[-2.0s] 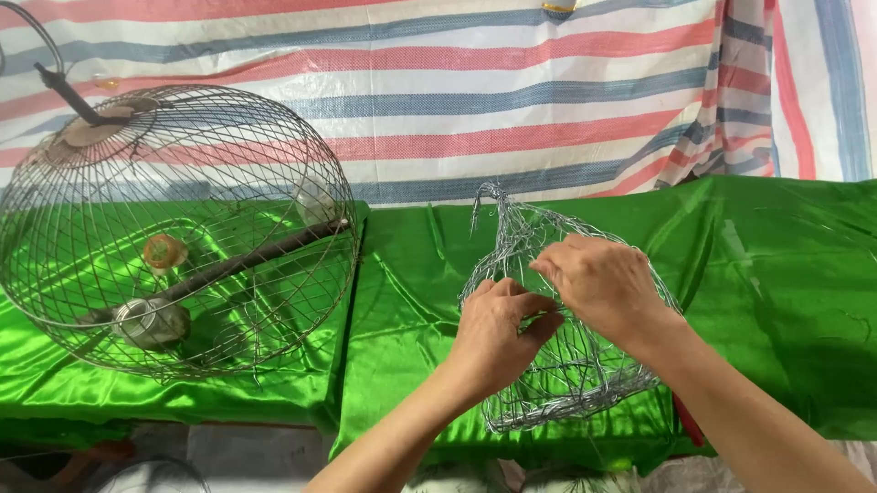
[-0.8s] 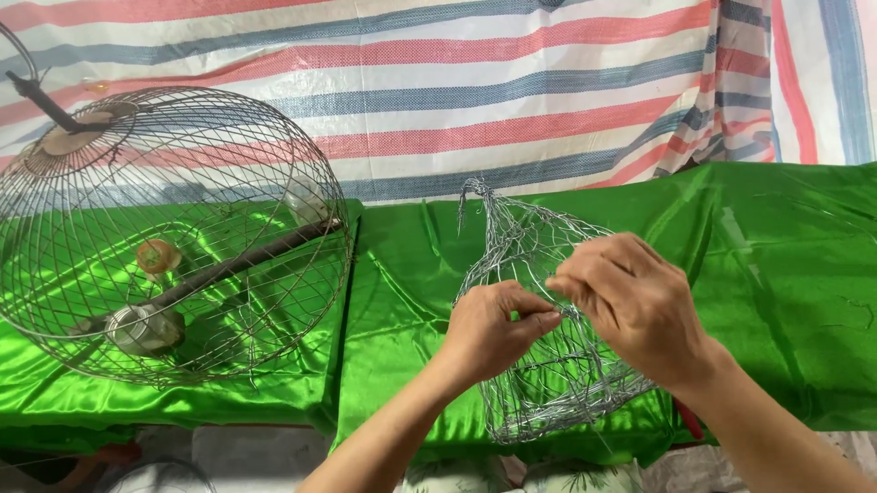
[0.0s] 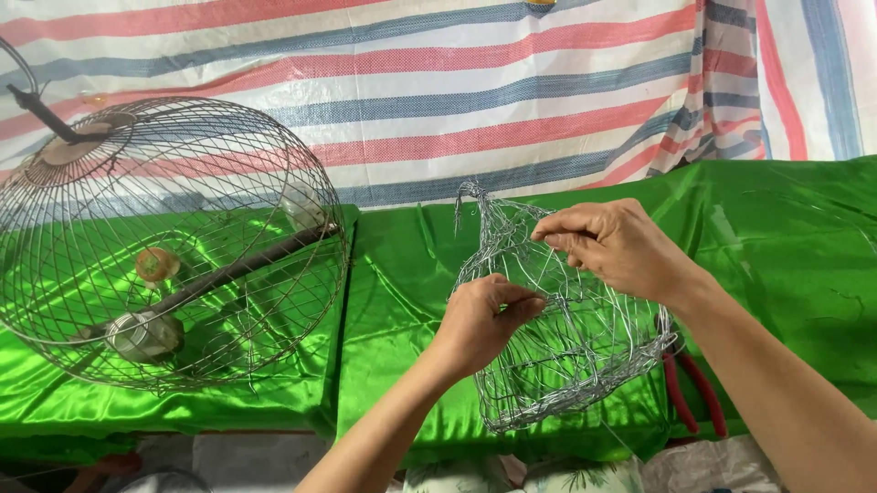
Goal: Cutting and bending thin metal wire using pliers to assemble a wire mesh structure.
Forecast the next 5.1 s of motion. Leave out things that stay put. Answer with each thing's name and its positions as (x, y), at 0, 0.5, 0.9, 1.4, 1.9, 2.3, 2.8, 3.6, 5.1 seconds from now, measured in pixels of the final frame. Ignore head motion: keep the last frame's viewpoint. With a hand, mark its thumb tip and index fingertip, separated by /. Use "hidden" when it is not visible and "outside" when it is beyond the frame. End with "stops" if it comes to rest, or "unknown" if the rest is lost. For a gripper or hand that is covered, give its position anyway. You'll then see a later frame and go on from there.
long thin wire strand: (545, 267) (566, 280) (573, 293) (583, 355) (582, 355) (582, 374) (606, 364) hidden hidden
left hand: (542, 304)/(541, 299) (538, 308)/(546, 299) (544, 311)/(553, 317) (543, 307)/(547, 319) (549, 309)/(556, 307) (546, 306)/(557, 313) (558, 315)/(557, 296) (564, 341)/(578, 309) (588, 374)/(575, 355)
right hand: (547, 243)/(533, 237) (588, 273)/(574, 252) (621, 289)/(598, 272) (581, 394)/(581, 380) (590, 393)/(589, 379) (581, 401)/(591, 376) (599, 381)/(608, 360) (623, 380)/(630, 353) (618, 397)/(625, 367)

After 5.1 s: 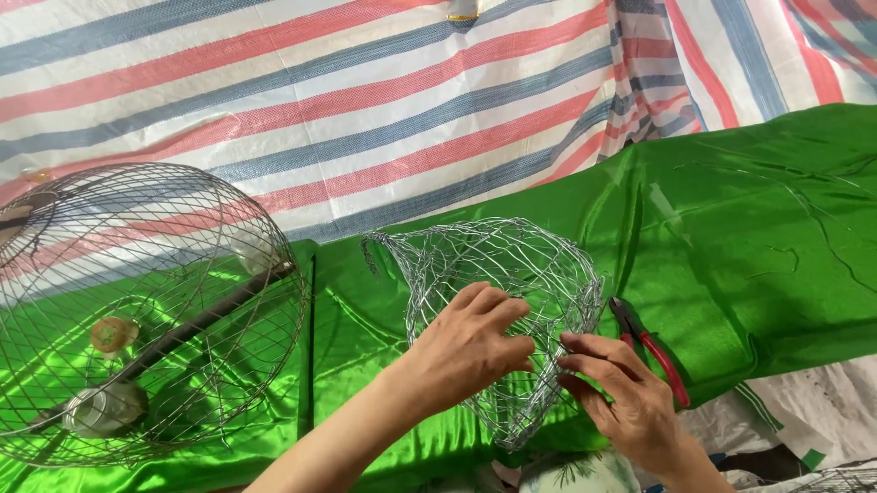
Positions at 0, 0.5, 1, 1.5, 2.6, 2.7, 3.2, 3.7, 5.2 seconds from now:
small silver wire cage: (500, 315) (500, 317) (501, 315) (498, 305) (507, 306) (507, 303) (498, 300) (496, 298) (495, 310)
red-handled cutting pliers: (643, 346) (643, 346) (643, 346) (643, 346) (634, 340) (633, 337) (638, 345) (643, 346) (651, 393)
left hand: (527, 370)/(512, 354) (534, 370)/(516, 361) (539, 362)/(519, 342) (521, 405)/(506, 394) (539, 349)/(561, 334) (521, 350)/(565, 343) (525, 368)/(532, 356) (516, 370)/(490, 378) (537, 342)/(528, 342)
right hand: (563, 387)/(560, 357) (553, 392)/(553, 368) (551, 399)/(557, 363) (535, 383)/(534, 357) (617, 357)/(643, 327) (618, 358)/(643, 319) (642, 351)/(654, 341) (658, 351)/(662, 352) (695, 432)/(646, 420)

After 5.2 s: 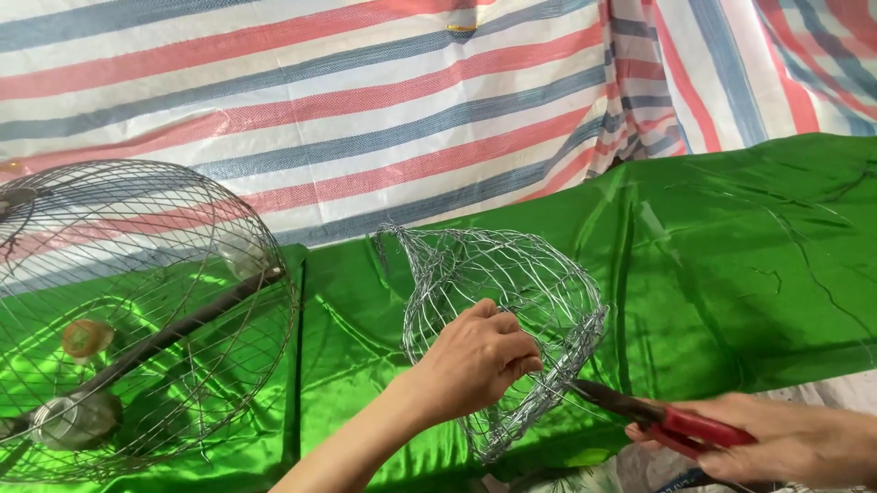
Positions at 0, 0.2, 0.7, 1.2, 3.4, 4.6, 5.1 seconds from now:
small silver wire cage: (500, 329) (498, 328) (498, 329) (501, 327) (509, 328) (520, 358) (521, 360)
red-handled cutting pliers: (655, 418) (634, 408) (625, 404) (623, 407) (852, 326) (673, 356) (657, 362)
left hand: (543, 363)/(532, 362) (541, 368)/(532, 364) (538, 370)/(526, 373) (533, 378)/(551, 381) (538, 261)/(551, 266) (587, 322)/(603, 317) (584, 328)/(606, 326)
right hand: (697, 457)/(646, 442) (668, 439)/(629, 441) (650, 424)/(628, 443) (642, 440)/(639, 451) outside/(824, 278) (713, 397)/(688, 337) (698, 401)/(679, 332)

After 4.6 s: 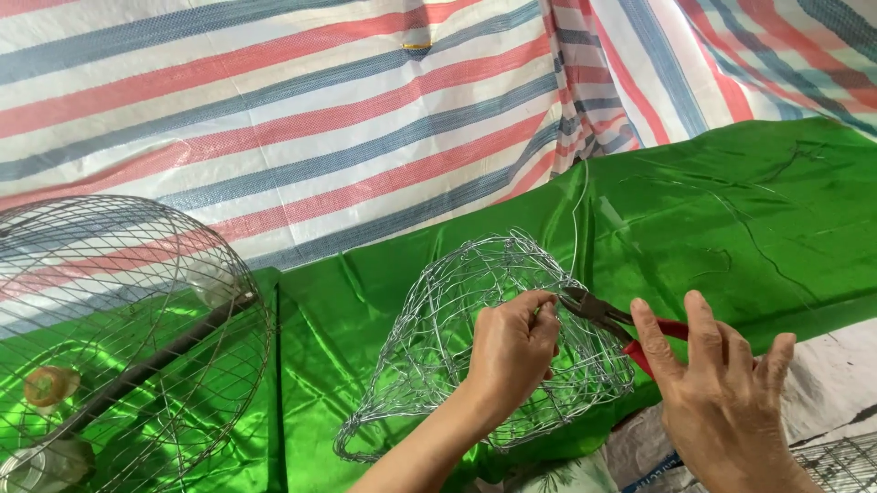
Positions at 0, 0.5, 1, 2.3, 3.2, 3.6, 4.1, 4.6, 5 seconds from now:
red-handled cutting pliers: (630, 331) (619, 339) (628, 354) (655, 371) (636, 361) (651, 377) (637, 379) (633, 385) (619, 395)
long thin wire strand: (575, 226) (579, 228) (585, 222) (630, 222) (626, 267) (632, 242) (638, 278) (650, 268) (664, 263)
left hand: (548, 307)/(563, 302) (546, 314)/(567, 310) (554, 319)/(566, 323) (561, 338)/(560, 334) (590, 336)/(551, 329) (547, 337)/(542, 363) (553, 364)/(542, 370) (519, 332)/(513, 348) (530, 327)/(517, 348)
right hand: (671, 366)/(641, 312) (660, 372)/(634, 309) (637, 385)/(615, 329) (663, 400)/(634, 355) (646, 393)/(622, 345) (652, 403)/(624, 380) (631, 411)/(595, 376) (623, 416)/(590, 384) (611, 423)/(578, 395)

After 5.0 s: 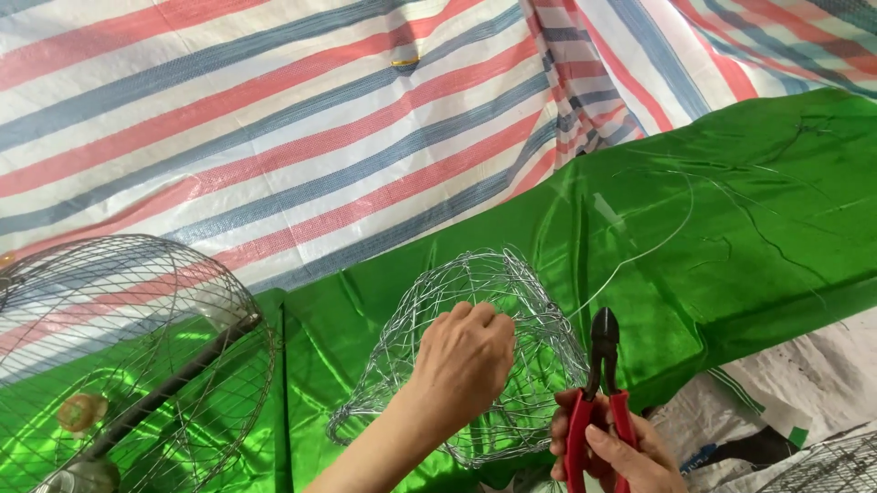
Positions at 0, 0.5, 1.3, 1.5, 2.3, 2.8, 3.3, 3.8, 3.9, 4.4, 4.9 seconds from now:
red-handled cutting pliers: (599, 397) (606, 402) (594, 408) (594, 409) (600, 428) (602, 329) (621, 376) (620, 366) (622, 347) (617, 371) (603, 363)
long thin wire strand: (628, 262) (586, 242) (618, 253) (607, 251) (640, 244) (659, 285) (689, 346) (690, 325) (669, 303) (666, 292) (646, 273)
left hand: (502, 334)/(489, 355) (506, 349)/(492, 362) (494, 343)/(500, 370) (481, 351)/(497, 367) (534, 326)/(521, 357) (541, 342)/(530, 348) (540, 347)/(554, 341) (559, 359)/(569, 355) (550, 354)/(563, 348) (541, 345)/(553, 339) (544, 351)/(555, 332)
right hand: (590, 426)/(560, 399) (591, 430)/(564, 399) (577, 434)/(550, 410) (579, 434)/(550, 409) (581, 468)/(558, 435) (589, 349)/(570, 297) (612, 396)/(610, 363) (617, 395)/(606, 350) (620, 374)/(612, 341) (602, 380)/(613, 344) (585, 369)/(592, 337)

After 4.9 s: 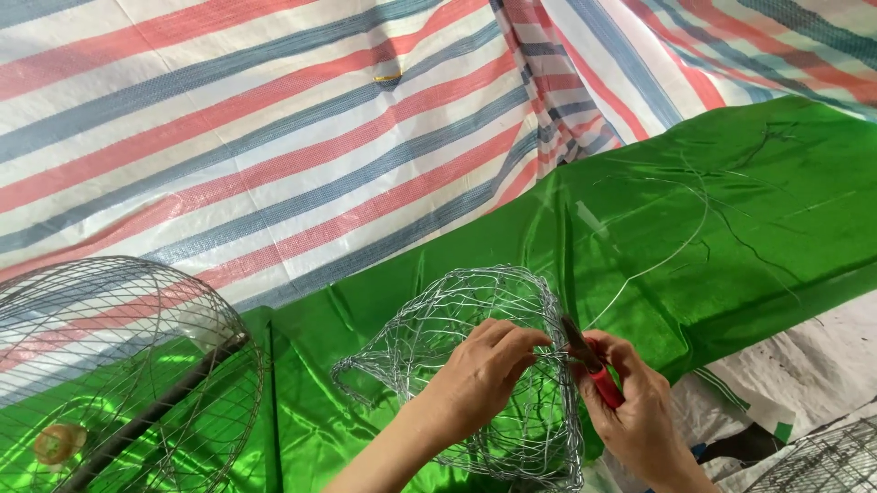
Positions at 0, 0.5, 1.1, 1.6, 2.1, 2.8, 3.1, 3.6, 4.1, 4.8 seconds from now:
small silver wire cage: (476, 375) (476, 377) (482, 376) (480, 373) (433, 338) (434, 335) (432, 338) (428, 343) (426, 348) (430, 350)
red-handled cutting pliers: (593, 370) (590, 390) (614, 386) (627, 397) (543, 283) (573, 347) (569, 350) (563, 353) (581, 366) (575, 377)
long thin wire strand: (630, 279) (633, 292) (660, 304) (665, 301) (553, 200) (555, 206) (558, 207) (549, 209) (556, 213) (566, 228)
left hand: (535, 360)/(545, 341) (545, 365)/(551, 358) (556, 368)/(552, 355) (562, 353)/(553, 354) (497, 294)/(488, 304) (507, 295)/(503, 305) (508, 296)/(504, 305) (509, 300)/(505, 309) (511, 306)/(509, 315) (512, 308)/(513, 320)
right hand: (576, 376)/(581, 344) (581, 391)/(575, 359) (589, 391)/(585, 365) (611, 415)/(591, 386) (529, 318)/(514, 299) (572, 372)/(558, 336) (566, 375)/(554, 337) (558, 383)/(553, 361) (574, 389)/(555, 352) (569, 396)/(551, 358)

